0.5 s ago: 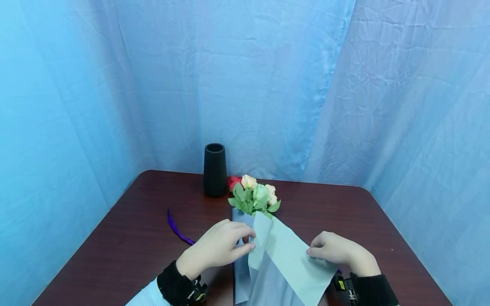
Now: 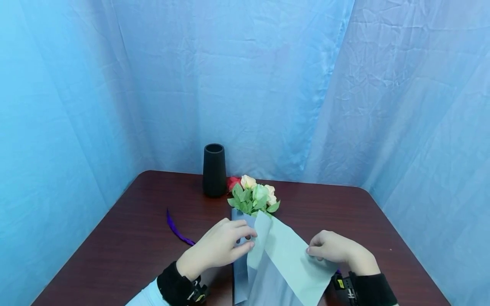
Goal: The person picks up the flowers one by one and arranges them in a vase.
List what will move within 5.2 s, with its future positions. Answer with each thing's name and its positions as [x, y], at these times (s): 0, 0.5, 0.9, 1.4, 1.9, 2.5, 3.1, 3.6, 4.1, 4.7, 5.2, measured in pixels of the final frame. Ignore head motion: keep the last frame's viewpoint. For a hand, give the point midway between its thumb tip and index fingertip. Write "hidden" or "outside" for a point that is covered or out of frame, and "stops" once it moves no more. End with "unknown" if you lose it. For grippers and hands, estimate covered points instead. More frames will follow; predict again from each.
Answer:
blue-gray and pale green wrapping paper: [274, 264] [275, 262] [272, 262] [274, 263] [274, 263] [275, 265] [268, 264] [259, 265] [252, 265] [244, 270] [248, 269]
left hand: [257, 241] [252, 233] [234, 229] [215, 234] [250, 230] [260, 236] [232, 224] [204, 234] [186, 249] [177, 262] [194, 232]
right hand: [311, 253] [310, 241] [307, 232] [302, 230] [299, 232] [295, 234] [292, 235] [282, 239] [269, 241] [246, 252] [247, 243]

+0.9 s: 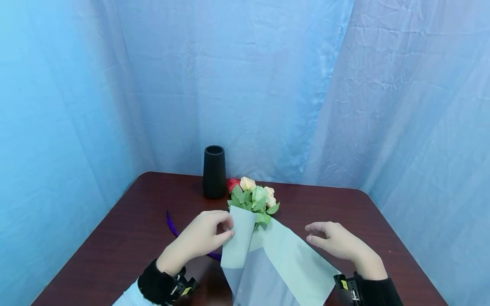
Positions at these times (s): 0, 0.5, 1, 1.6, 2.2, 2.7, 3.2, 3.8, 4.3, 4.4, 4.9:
blue-gray and pale green wrapping paper: [271, 263] [273, 265] [273, 265] [274, 266] [267, 265] [258, 266] [251, 266] [243, 271] [247, 270] stops
left hand: [233, 230] [214, 235] [249, 231] [259, 237] [231, 225] [203, 235] [186, 250] [177, 262] [193, 233] [200, 232] [220, 249]
right hand: [306, 233] [301, 231] [297, 234] [294, 236] [291, 237] [281, 240] [268, 242] [245, 253] [247, 244] [250, 242] [266, 248]

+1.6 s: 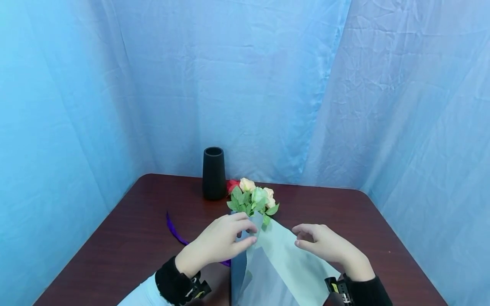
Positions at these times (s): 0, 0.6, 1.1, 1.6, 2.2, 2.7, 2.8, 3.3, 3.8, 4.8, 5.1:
blue-gray and pale green wrapping paper: [273, 266] [266, 265] [257, 266] [250, 266] [242, 272] [246, 270] stops
bunch of roses: [252, 206] [252, 206] [252, 206] [252, 206] [252, 206] [252, 206] [252, 206] [252, 206] [252, 206] [245, 215] [234, 224]
purple ribbon: [176, 235] [176, 235] [176, 235] [176, 235] [176, 235] [176, 235] [176, 235] [176, 235] [176, 235] [167, 231] [151, 242]
left hand: [258, 238] [230, 226] [202, 236] [185, 250] [177, 263] [193, 234] [199, 233] [219, 250] [222, 268] [219, 273] [220, 273]
right hand: [293, 236] [290, 237] [280, 240] [267, 243] [244, 254] [246, 245] [249, 242] [265, 249] [269, 272] [269, 279] [269, 279]

